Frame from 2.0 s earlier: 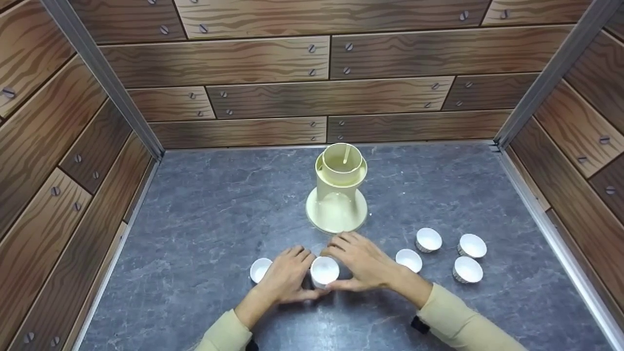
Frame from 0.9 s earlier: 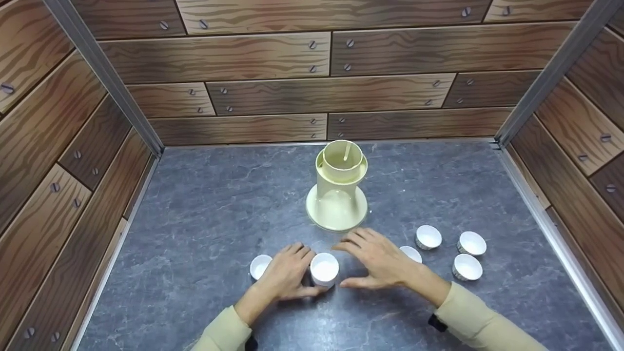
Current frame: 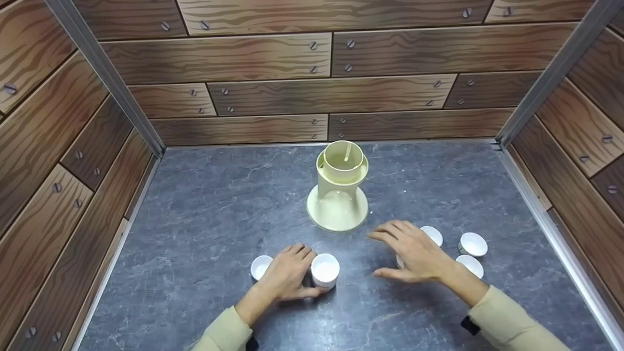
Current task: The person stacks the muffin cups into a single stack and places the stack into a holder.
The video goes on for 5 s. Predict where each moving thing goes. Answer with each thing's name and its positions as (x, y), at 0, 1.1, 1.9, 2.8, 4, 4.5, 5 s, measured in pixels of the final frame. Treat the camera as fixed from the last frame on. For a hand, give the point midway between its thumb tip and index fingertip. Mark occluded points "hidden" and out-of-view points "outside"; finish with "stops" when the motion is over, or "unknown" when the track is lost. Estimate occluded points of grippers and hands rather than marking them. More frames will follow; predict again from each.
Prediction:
white muffin cup: (410, 259) (410, 259) (410, 259) (408, 260) (397, 258) (391, 257) (387, 257)
right hand: (378, 256) (408, 252) (413, 258) (412, 261) (402, 260) (395, 259) (393, 260)

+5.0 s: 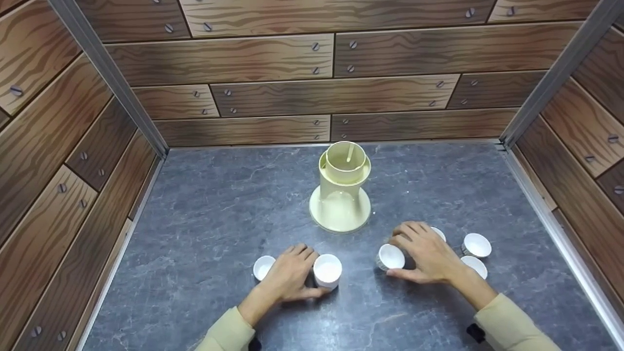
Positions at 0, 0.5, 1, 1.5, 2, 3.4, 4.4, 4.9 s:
white muffin cup: (390, 257) (382, 259) (371, 257) (361, 257) (355, 255) (338, 259) (331, 264) (330, 265)
right hand: (395, 260) (388, 261) (377, 259) (369, 259) (362, 259) (346, 260) (339, 266) (338, 267)

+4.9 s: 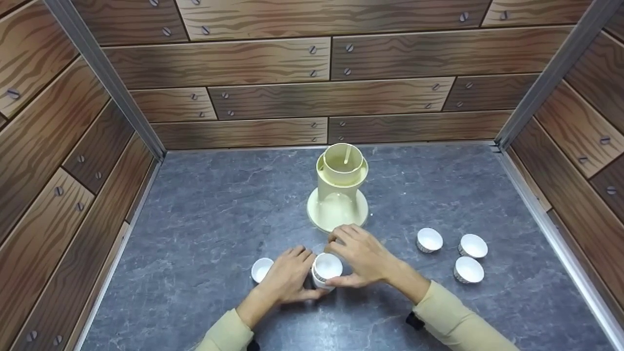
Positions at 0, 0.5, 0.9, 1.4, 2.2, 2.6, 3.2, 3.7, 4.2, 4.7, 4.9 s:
right hand: (336, 269) (334, 270) (334, 270) (333, 270) (334, 269) (342, 267) (364, 257) (381, 253) (401, 249) (417, 246) (421, 245)

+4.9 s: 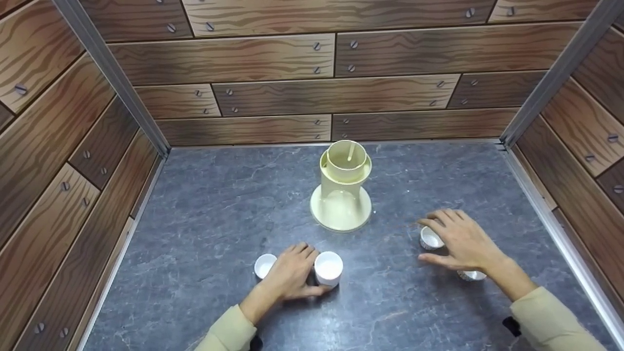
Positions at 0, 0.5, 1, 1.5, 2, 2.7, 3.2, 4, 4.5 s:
right hand: (424, 242) (429, 238) (433, 235) (436, 236) (436, 239) (434, 239) (436, 241) (431, 242) (427, 243)

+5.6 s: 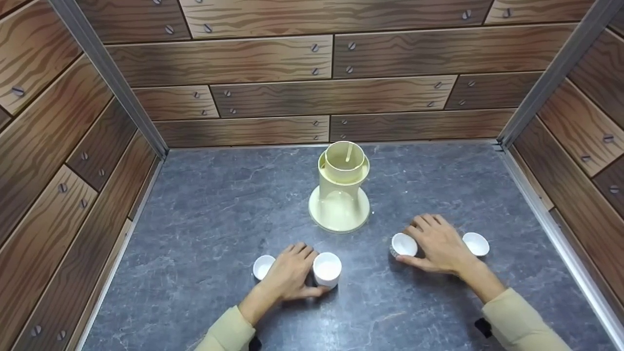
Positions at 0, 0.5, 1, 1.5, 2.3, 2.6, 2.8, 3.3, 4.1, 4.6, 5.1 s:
white muffin cup: (404, 246) (394, 248) (381, 247) (366, 244) (349, 247) (344, 251) (341, 253) (336, 256) (330, 262) stops
right hand: (407, 248) (398, 251) (386, 248) (373, 246) (356, 249) (351, 252) (349, 255) (343, 257) (339, 264) stops

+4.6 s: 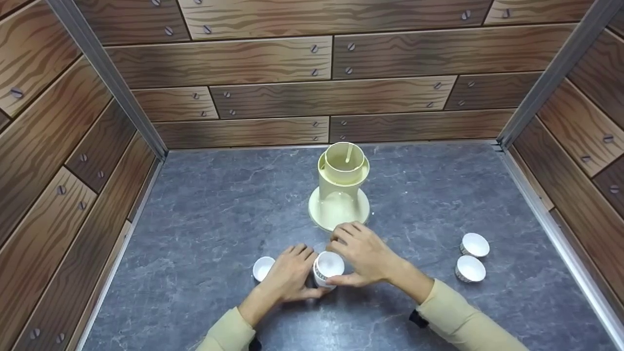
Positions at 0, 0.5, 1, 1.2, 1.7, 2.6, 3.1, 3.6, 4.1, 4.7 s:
right hand: (337, 268) (335, 268) (335, 269) (335, 269) (334, 270) (355, 264) (377, 261) (401, 262) (427, 262) (453, 267)

